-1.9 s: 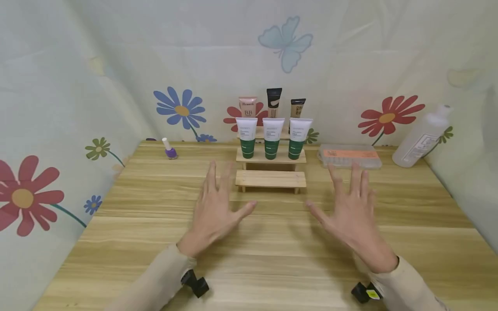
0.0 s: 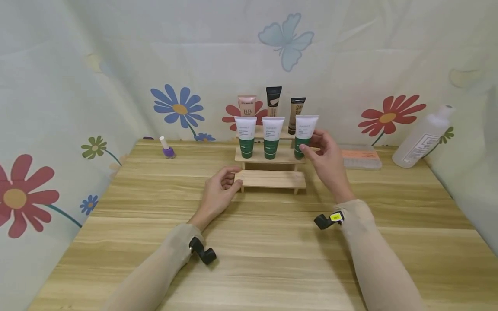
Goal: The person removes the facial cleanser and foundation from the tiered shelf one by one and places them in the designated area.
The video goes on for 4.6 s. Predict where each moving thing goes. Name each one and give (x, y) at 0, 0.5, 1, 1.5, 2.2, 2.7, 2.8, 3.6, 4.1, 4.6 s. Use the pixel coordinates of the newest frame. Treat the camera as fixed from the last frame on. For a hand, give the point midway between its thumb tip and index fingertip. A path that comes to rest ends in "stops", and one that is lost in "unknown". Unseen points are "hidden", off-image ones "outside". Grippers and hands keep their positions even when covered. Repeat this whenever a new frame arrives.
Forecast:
white and green facial cleanser tube: (303, 136) (346, 133) (408, 133) (436, 154) (424, 188) (417, 188) (416, 187) (417, 191) (418, 192) (415, 195)
right hand: (297, 138) (338, 136) (395, 137) (426, 156) (417, 191) (411, 190) (411, 190) (411, 190) (413, 190) (420, 175)

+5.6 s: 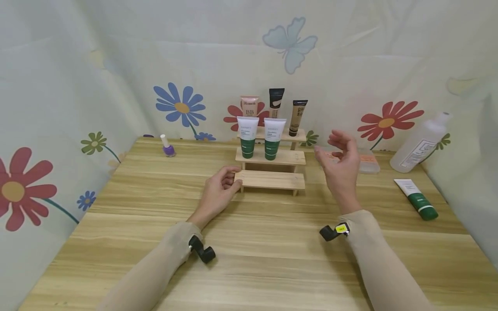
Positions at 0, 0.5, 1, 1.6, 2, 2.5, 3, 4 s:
white and green facial cleanser tube: (273, 139) (273, 139) (273, 138) (273, 139) (277, 137) (298, 131) (348, 131) (395, 155)
right hand: (317, 140) (283, 138) (267, 141) (269, 143) (272, 140) (293, 137) (339, 136) (385, 159)

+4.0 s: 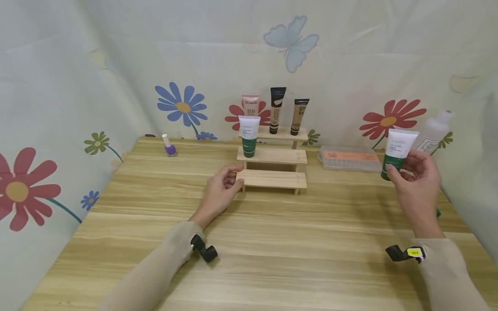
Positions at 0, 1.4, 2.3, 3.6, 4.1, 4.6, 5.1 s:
white and green facial cleanser tube: (397, 154) (385, 188) (385, 190) (386, 191) (391, 198) stops
right hand: (387, 158) (379, 190) (380, 190) (386, 182) (354, 154) (303, 141) (271, 137)

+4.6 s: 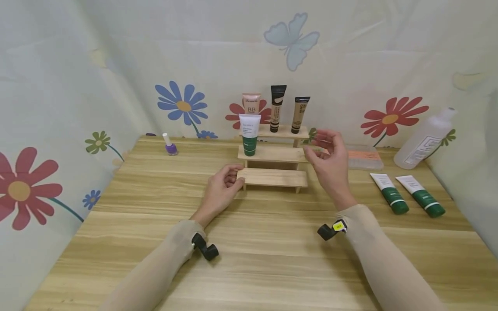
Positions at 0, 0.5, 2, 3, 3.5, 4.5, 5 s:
white and green facial cleanser tube: (250, 135) (250, 135) (253, 134) (309, 133) (349, 140) (361, 178) (356, 186)
right hand: (304, 140) (272, 136) (248, 135) (303, 135) (340, 141) (353, 177) (349, 184)

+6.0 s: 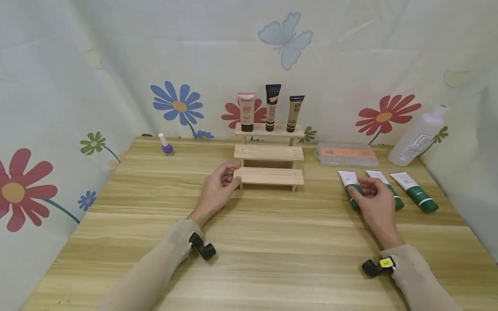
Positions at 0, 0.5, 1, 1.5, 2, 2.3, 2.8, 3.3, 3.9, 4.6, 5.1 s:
tan foundation tube with black cap: (294, 113) (294, 113) (294, 113) (294, 113) (294, 113) (294, 113) (294, 113) (298, 112) (322, 111) (398, 136) (436, 171)
right hand: (347, 182) (348, 180) (353, 172) (329, 141) (303, 119) (292, 114) (287, 114) (291, 113) (313, 111) (387, 135) (422, 169)

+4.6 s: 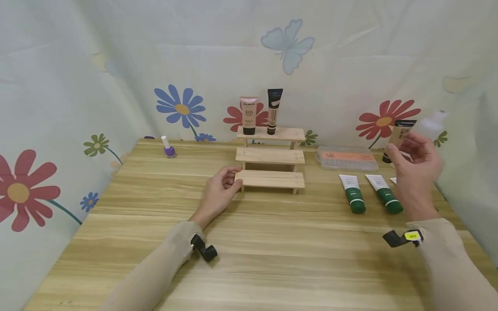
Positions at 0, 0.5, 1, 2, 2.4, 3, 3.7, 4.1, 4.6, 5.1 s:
tan foundation tube with black cap: (398, 140) (436, 175) (446, 208) (444, 244) (442, 246) (446, 247) stops
right hand: (387, 139) (422, 173) (433, 204) (440, 240) (437, 243) (440, 240) (449, 216) (409, 170) (336, 129) (292, 116)

